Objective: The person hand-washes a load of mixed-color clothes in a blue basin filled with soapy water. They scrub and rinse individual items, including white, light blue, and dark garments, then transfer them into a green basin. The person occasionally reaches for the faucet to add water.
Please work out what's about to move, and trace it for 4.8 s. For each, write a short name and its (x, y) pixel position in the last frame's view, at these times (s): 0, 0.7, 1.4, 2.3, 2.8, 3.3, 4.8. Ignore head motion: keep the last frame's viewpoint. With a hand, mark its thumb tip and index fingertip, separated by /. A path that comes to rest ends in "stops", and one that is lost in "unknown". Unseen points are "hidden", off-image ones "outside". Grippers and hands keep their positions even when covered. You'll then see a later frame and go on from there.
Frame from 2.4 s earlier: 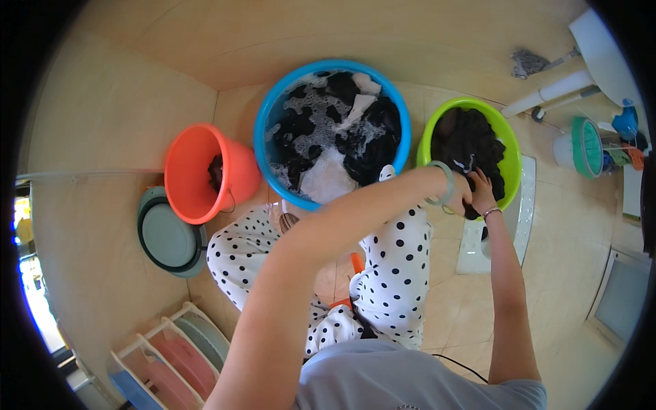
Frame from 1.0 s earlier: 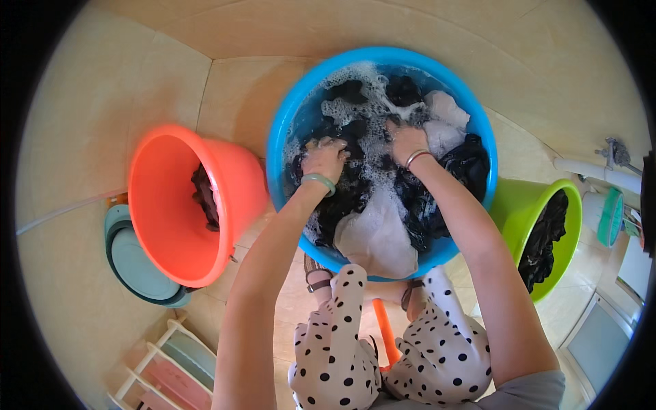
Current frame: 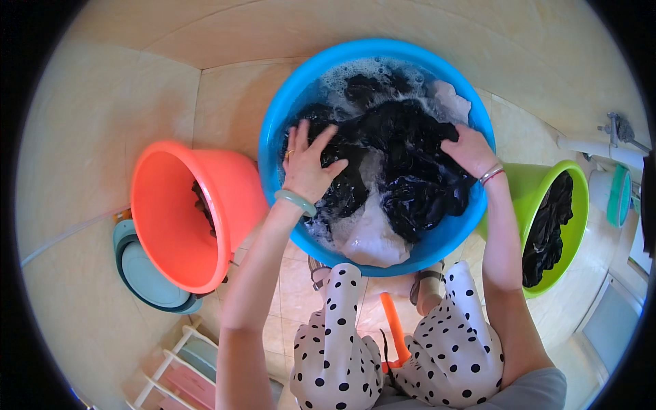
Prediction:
large black garment: (374, 143) (342, 139) (377, 121) (380, 121) (365, 146) (381, 135) (364, 144)
left hand: (338, 162)/(328, 127) (306, 131)/(317, 91) (344, 136)/(343, 122) (322, 144)/(348, 131) (319, 161)/(340, 146) (335, 142)/(351, 130) (317, 157)/(337, 142)
right hand: (441, 142)/(454, 128) (409, 80)/(365, 78) (370, 136)/(389, 94) (353, 148)/(364, 134) (310, 246)/(330, 236) (392, 112)/(398, 112) (308, 216)/(329, 213)

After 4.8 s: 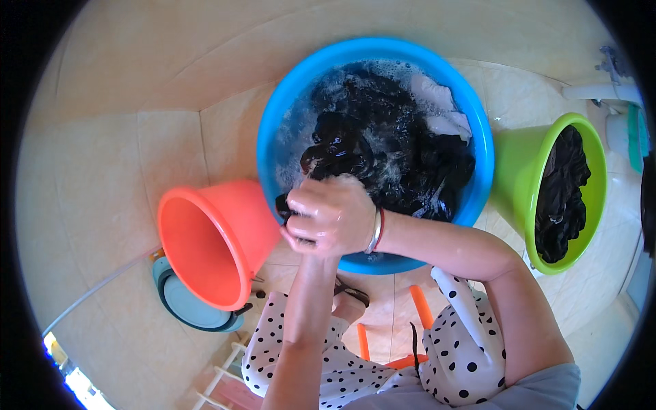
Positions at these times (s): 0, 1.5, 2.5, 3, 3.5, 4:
large black garment: (338, 154) (351, 171) (362, 178) (325, 204) (319, 210) (349, 264)
left hand: (306, 173)/(323, 154) (318, 172)/(340, 151) (329, 184)/(303, 143) (299, 188)/(292, 130) (291, 224)/(259, 181) (365, 306)/(354, 342)
right hand: (294, 233)/(311, 228) (354, 206)/(366, 185) (349, 122)/(352, 110) (310, 151)/(322, 126) (338, 138)/(322, 139) (325, 173)/(284, 198)

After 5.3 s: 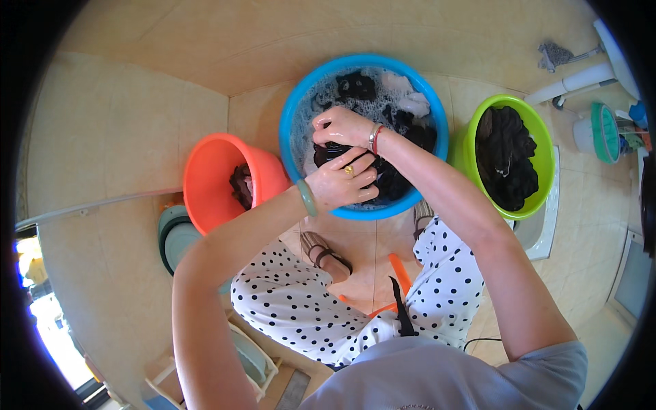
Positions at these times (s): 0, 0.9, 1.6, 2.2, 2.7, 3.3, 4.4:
large black garment: (340, 157) (333, 123) (511, 145) (503, 150) (490, 138) stops
small black garment: (355, 86) (355, 86) (355, 86) (355, 86) (357, 86) (338, 104) (345, 114)
left hand: (358, 192)/(362, 188) (332, 126)/(310, 112) (506, 157)/(476, 135) (440, 146)/(436, 129) (361, 157)/(356, 149) (326, 100)/(344, 94) (332, 118)/(346, 117)
right hand: (313, 141)/(322, 143) (331, 84)/(326, 90) (515, 110)/(530, 97) (488, 120)/(495, 97) (366, 119)/(360, 91) (339, 139)/(344, 131) (353, 123)/(357, 111)

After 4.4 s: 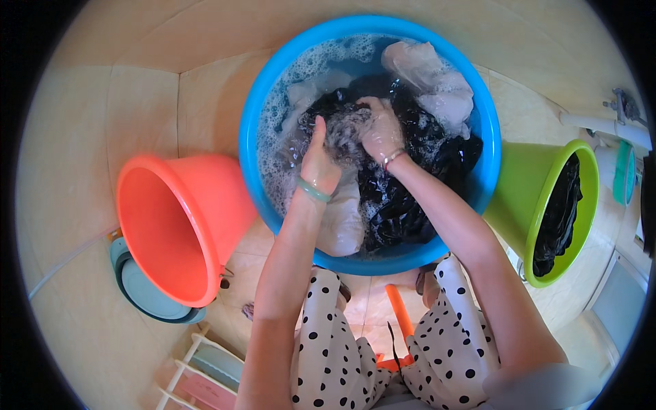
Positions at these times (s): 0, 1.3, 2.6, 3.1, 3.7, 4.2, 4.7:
small black garment: (343, 115) (345, 115) (335, 167) (341, 155) (377, 178) (372, 152) (575, 180)
left hand: (320, 116)/(343, 113) (318, 135)/(311, 130) (302, 134)/(323, 103) (381, 148)/(364, 146) (393, 167)/(382, 174) (337, 128)/(326, 120) (583, 238)/(595, 190)
right hand: (353, 122)/(361, 103) (369, 116)/(377, 103) (316, 211)/(325, 162) (372, 133)/(350, 121) (364, 148)/(354, 149) (413, 125)/(403, 121) (599, 215)/(592, 201)

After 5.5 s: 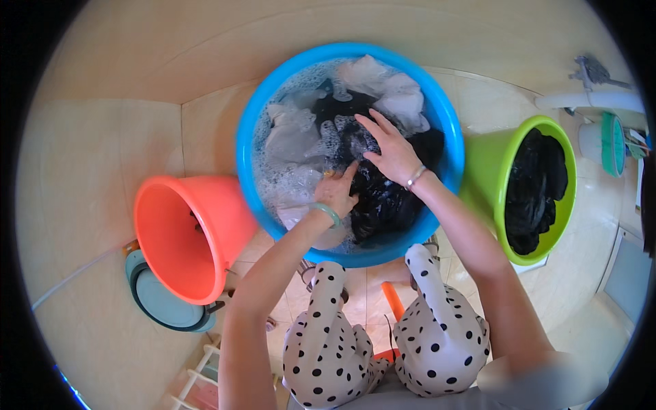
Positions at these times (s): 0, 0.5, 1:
crinkled black garment: (387, 193) (360, 180) (343, 181)
left hand: (356, 198)/(353, 160) (342, 226)/(349, 212) (310, 174)/(314, 162)
right hand: (369, 153)/(361, 117) (369, 123)/(361, 127) (354, 158)/(360, 121)

